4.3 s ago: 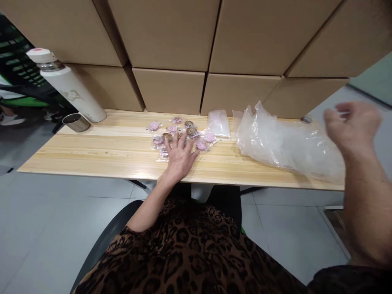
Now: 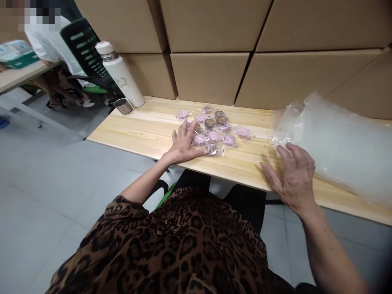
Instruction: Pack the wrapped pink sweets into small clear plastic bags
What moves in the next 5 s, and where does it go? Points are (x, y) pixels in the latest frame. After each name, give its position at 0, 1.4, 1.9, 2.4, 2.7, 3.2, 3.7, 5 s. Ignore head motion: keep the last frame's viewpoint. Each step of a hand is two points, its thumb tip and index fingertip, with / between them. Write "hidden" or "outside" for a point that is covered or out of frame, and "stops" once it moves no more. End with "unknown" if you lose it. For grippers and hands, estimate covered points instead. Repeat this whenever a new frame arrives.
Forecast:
pile of wrapped pink and brown sweets: (210, 128) (247, 126) (258, 128) (260, 123) (260, 122) (263, 120) (259, 125) (259, 125)
dark sweet in clear wrapper: (213, 149) (213, 149) (213, 149) (265, 155) (280, 154) stops
single clear plastic bag: hidden hidden hidden hidden hidden (308, 151) (325, 151) (207, 134)
left hand: (209, 154)/(197, 122) (238, 115)/(230, 102) (265, 120)/(254, 108) (260, 172)/(267, 138) (277, 151)/(278, 127) (279, 143)/(281, 124) (278, 142)/(280, 123) (169, 134)/(169, 129)
right hand: (265, 167)/(279, 146) (274, 166)/(290, 147) (274, 166)/(290, 147) (279, 164)/(294, 146) (286, 162)/(305, 146) (307, 159)/(301, 154) (318, 162)/(312, 158) (203, 172)/(196, 161)

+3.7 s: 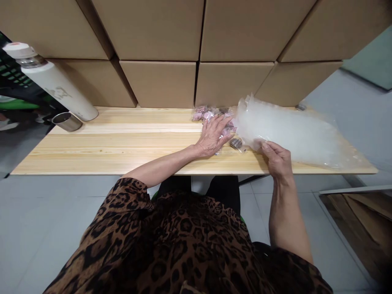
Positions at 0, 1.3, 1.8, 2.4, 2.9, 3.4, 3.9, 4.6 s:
pile of wrapped pink and brown sweets: (217, 119) (217, 119) (210, 121) (213, 120) (214, 128) stops
single clear plastic bag: (263, 135) (175, 139) (129, 143) (160, 146) (163, 148) stops
handful of wrapped pink sweets: hidden hidden hidden hidden (204, 114) (203, 99) (190, 144) (187, 145)
left hand: (233, 134)/(231, 119) (136, 146)/(135, 140) (86, 159)/(79, 153) (114, 158)/(112, 150) (127, 147)/(105, 130) (197, 141)/(194, 134) (185, 136)/(189, 137) (186, 140)/(184, 141)
right hand: (260, 144)/(257, 142) (180, 175)/(170, 166) (206, 148)/(202, 141) (193, 124)/(192, 123) (204, 117)/(204, 116) (203, 100)/(203, 102) (203, 114)/(202, 113) (207, 120)/(200, 112)

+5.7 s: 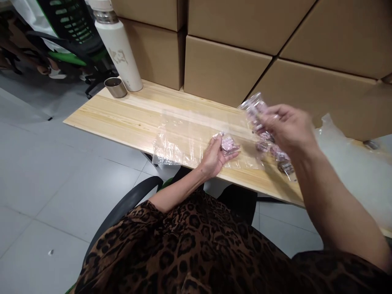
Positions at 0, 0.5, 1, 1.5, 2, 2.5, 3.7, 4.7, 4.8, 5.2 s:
single clear plastic bag: (199, 140) (199, 140) (199, 140) (199, 140) (196, 142) (209, 145) (220, 138) (218, 141) (219, 141) (226, 137)
handful of wrapped pink sweets: (228, 145) (227, 143) (230, 148) (229, 152) (212, 118) (220, 125) (223, 136) (218, 134) (219, 135) (226, 132)
left hand: (223, 133)/(226, 135) (236, 142)/(227, 136) (238, 149)/(231, 142) (237, 153)/(234, 147) (164, 120)/(158, 114) (182, 127)/(179, 128) (219, 122)/(217, 117) (210, 108)/(226, 120) (207, 108)/(229, 120) (219, 123)/(226, 120)
right hand: (254, 113)/(261, 115) (229, 154)/(236, 156) (239, 154)/(238, 148) (232, 158)/(232, 157) (205, 115)/(217, 122) (213, 122)/(224, 128) (213, 120)/(218, 124) (211, 148)/(211, 121) (212, 147)/(209, 123) (222, 142)/(217, 129)

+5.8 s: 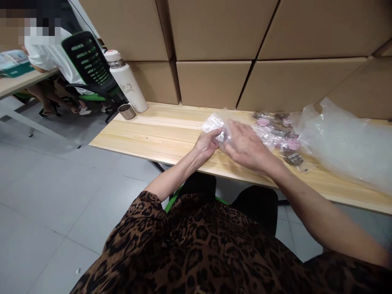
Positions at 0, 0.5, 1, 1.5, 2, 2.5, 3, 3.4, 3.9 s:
single clear plastic bag: (217, 129) (226, 129) (237, 123) (233, 143) (230, 140) (225, 139) (232, 132) (233, 138) (184, 111)
handful of wrapped pink sweets: (220, 135) (226, 133) (236, 129) hidden hidden hidden (227, 135) (231, 142) (184, 114)
left hand: (223, 129)/(221, 125) (219, 123)/(225, 123) (233, 128)/(233, 122) (230, 130)/(228, 126) (231, 119)/(228, 122) (222, 116)/(220, 120) (239, 130)/(234, 129) unknown
right hand: (223, 145)/(222, 124) (228, 145)/(226, 124) (239, 141)/(238, 129) (250, 136)/(255, 130) (248, 155)/(241, 140) (245, 152)/(250, 146) (253, 142)/(234, 138) (232, 142)/(227, 132) (208, 132)/(209, 126)

